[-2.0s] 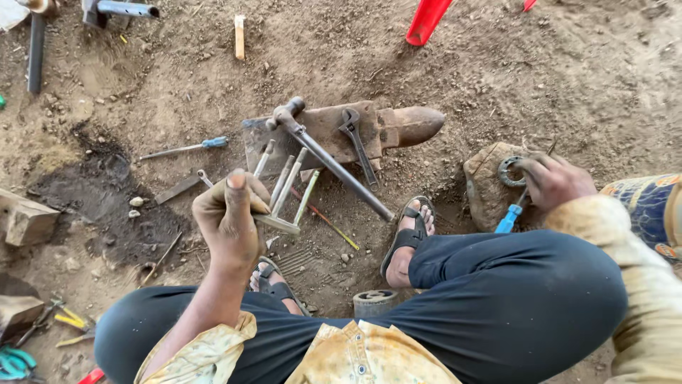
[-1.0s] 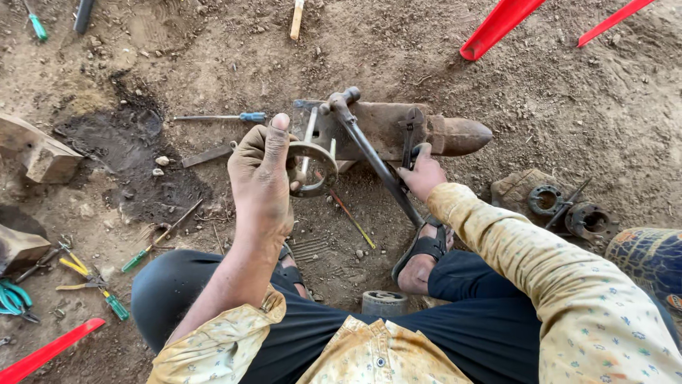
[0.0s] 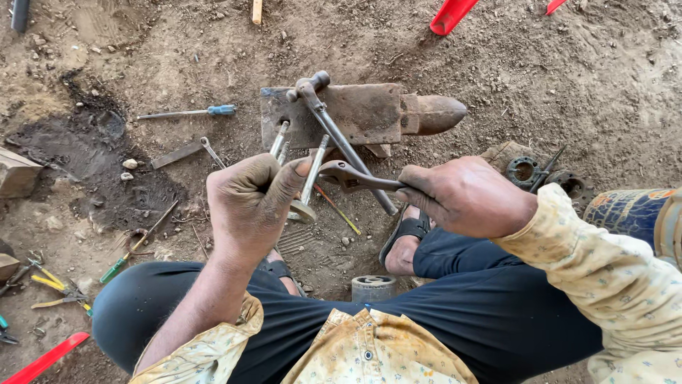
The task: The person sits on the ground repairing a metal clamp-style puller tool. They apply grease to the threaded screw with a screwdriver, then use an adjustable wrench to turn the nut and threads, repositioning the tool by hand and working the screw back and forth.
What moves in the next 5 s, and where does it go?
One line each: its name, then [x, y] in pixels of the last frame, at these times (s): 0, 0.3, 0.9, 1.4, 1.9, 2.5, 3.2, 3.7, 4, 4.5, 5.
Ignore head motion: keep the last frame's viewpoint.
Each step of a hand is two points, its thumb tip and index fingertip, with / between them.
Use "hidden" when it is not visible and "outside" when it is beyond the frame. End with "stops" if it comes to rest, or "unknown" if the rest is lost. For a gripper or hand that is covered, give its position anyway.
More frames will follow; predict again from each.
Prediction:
metal puller ring with four rods: [298, 187] [296, 178] [309, 166] [303, 169] [296, 179] [288, 173] [307, 168] [317, 166] [326, 168] [330, 171] [294, 181]
adjustable wrench: [364, 179] [353, 154] [374, 130] [387, 144] [391, 160] [382, 164] [371, 148] [380, 142] [389, 144] [383, 149] [364, 179]
left hand: [308, 165]/[284, 198] [308, 161]/[275, 190] [321, 148]/[296, 176] [308, 144]/[293, 172] [291, 145]/[283, 177] [272, 139]/[269, 172] [305, 134]/[294, 167] [316, 130]/[304, 162] [326, 134]/[313, 165] [335, 142]/[318, 172] [269, 153]/[270, 182]
right hand: [408, 202]/[411, 190] [398, 192]/[400, 177] [403, 191]/[409, 172] [410, 180]/[403, 168] [406, 192]/[406, 184] [400, 201]/[403, 189] [377, 181]/[382, 174] [375, 174]/[378, 167] [380, 176]/[392, 171] [393, 184]/[395, 178] [364, 212]/[360, 199]

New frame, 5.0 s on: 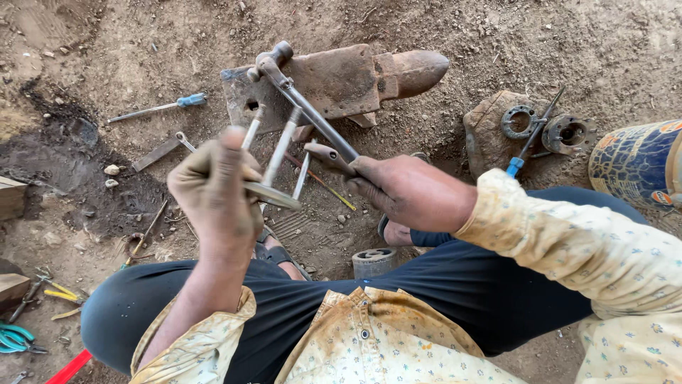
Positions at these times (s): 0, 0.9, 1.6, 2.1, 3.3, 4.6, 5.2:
metal puller ring with four rods: [269, 171] [305, 186] [294, 164] [330, 166] [286, 204] [331, 153] [295, 165]
adjustable wrench: [339, 162] [366, 176] [355, 156] [366, 159] [357, 193] [396, 151] [366, 146]
left hand: [234, 144]/[244, 175] [301, 185]/[293, 208] [231, 134]/[263, 172] [333, 198]/[307, 201] [204, 149]/[249, 205] [361, 172]/[325, 190] [188, 151]/[240, 179]
right hand: [353, 192]/[349, 179] [398, 206]/[398, 188] [371, 183]/[376, 166] [416, 189]/[413, 170] [389, 201]/[368, 179] [439, 168]/[439, 152] [393, 178]/[400, 168]

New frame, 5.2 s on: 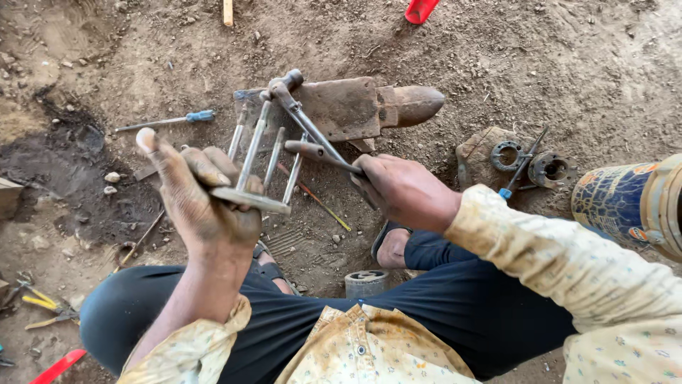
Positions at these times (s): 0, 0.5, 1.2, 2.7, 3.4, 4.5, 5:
metal puller ring with four rods: [256, 171] [251, 172] [246, 210] [273, 219] [252, 226] [301, 210] [283, 212]
adjustable wrench: [330, 159] [317, 166] [327, 188] [343, 208] [321, 195] [342, 211] [333, 203]
left hand: [149, 150]/[199, 181] [179, 138]/[208, 179] [172, 174]/[210, 205] [269, 212]/[245, 240] [145, 217]/[201, 245] [321, 229]/[278, 248] [307, 227]/[281, 238]
right hand: [355, 192]/[362, 182] [327, 220]/[323, 197] [353, 221]/[341, 203] [378, 230]/[369, 206] [341, 222]/[341, 212] [386, 239]/[382, 222] [371, 238]/[365, 212]

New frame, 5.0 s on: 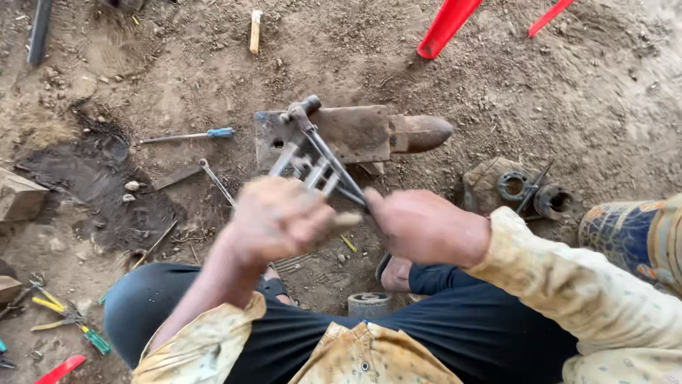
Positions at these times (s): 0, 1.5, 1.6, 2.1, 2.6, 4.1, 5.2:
metal puller ring with four rods: [304, 183] [266, 183] [281, 187] [327, 198] [295, 208] [350, 202] [281, 170]
adjustable wrench: [346, 193] [366, 188] [360, 200] [367, 198] [346, 199] [369, 214] [390, 170]
left hand: [326, 197]/[299, 211] [200, 158]/[230, 200] [252, 173]/[257, 204] [358, 232]/[316, 236] [257, 205]/[271, 221] [369, 225]/[348, 226] [205, 148]/[239, 175]
right hand: [381, 228]/[376, 203] [390, 211]/[386, 195] [392, 225]/[390, 207] [409, 236]/[410, 217] [366, 224]/[371, 211] [384, 235]/[386, 227] [399, 193]/[396, 190]

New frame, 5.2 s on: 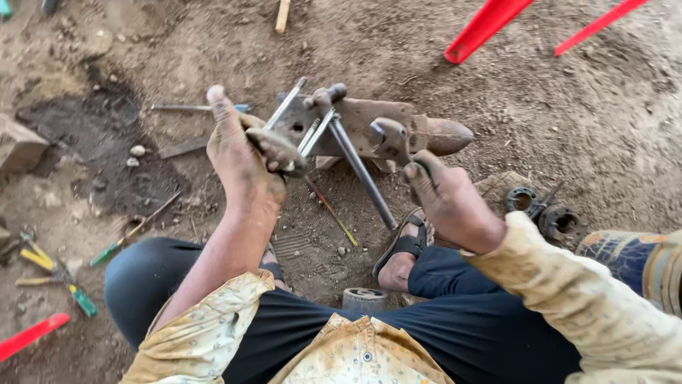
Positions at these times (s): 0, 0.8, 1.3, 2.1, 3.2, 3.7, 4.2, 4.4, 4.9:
metal puller ring with four rods: [290, 137] [311, 177] [306, 182] [305, 165] [335, 189] [320, 188] [291, 177] [325, 207] [298, 183]
adjustable wrench: [399, 151] [377, 184] [365, 182] [372, 164] [370, 203] [372, 194] [355, 180] [368, 214] [355, 188]
left hand: [217, 100]/[246, 134] [301, 137]/[284, 174] [292, 134]/[291, 168] [244, 123]/[267, 164] [353, 213]/[335, 218] [247, 106]/[270, 154] [264, 146]/[280, 185] [273, 122]/[289, 175] [286, 154]/[303, 197]
right hand: [405, 176]/[402, 173] [403, 213]/[399, 191] [395, 215]/[388, 189] [379, 186]/[382, 195] [369, 210]/[369, 211] [364, 192]/[357, 179] [370, 201]/[376, 198] [359, 215]/[353, 201] [371, 200]/[371, 199]

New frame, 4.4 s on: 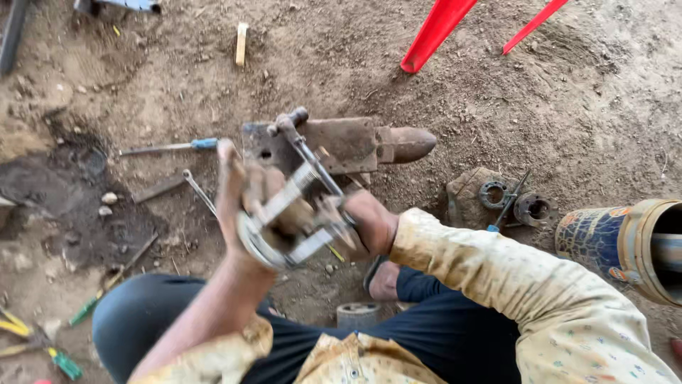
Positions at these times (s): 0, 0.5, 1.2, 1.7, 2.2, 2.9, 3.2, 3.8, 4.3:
metal puller ring with four rods: [283, 215] [257, 197] [262, 187] [294, 196] [299, 209] [326, 201] [266, 203] [279, 189] [320, 207]
adjustable wrench: [336, 219] [320, 195] [373, 147] [356, 201] [337, 203] [351, 209] [321, 212] [335, 193] [342, 219]
left hand: [217, 139]/[241, 189] [240, 170]/[265, 210] [196, 158]/[225, 190] [305, 213]/[279, 235] [319, 246]/[296, 246] [340, 229]/[311, 233] [237, 159]/[248, 183] [269, 178]/[264, 194] [332, 245]/[305, 241]
right hand: [327, 221]/[319, 208] [336, 205]/[338, 203] [381, 163]/[368, 185] [381, 224]/[381, 210] [358, 230]/[370, 223] [361, 225]/[369, 224] [341, 223]/[345, 215] [351, 224]/[359, 213] [360, 242]/[360, 229]

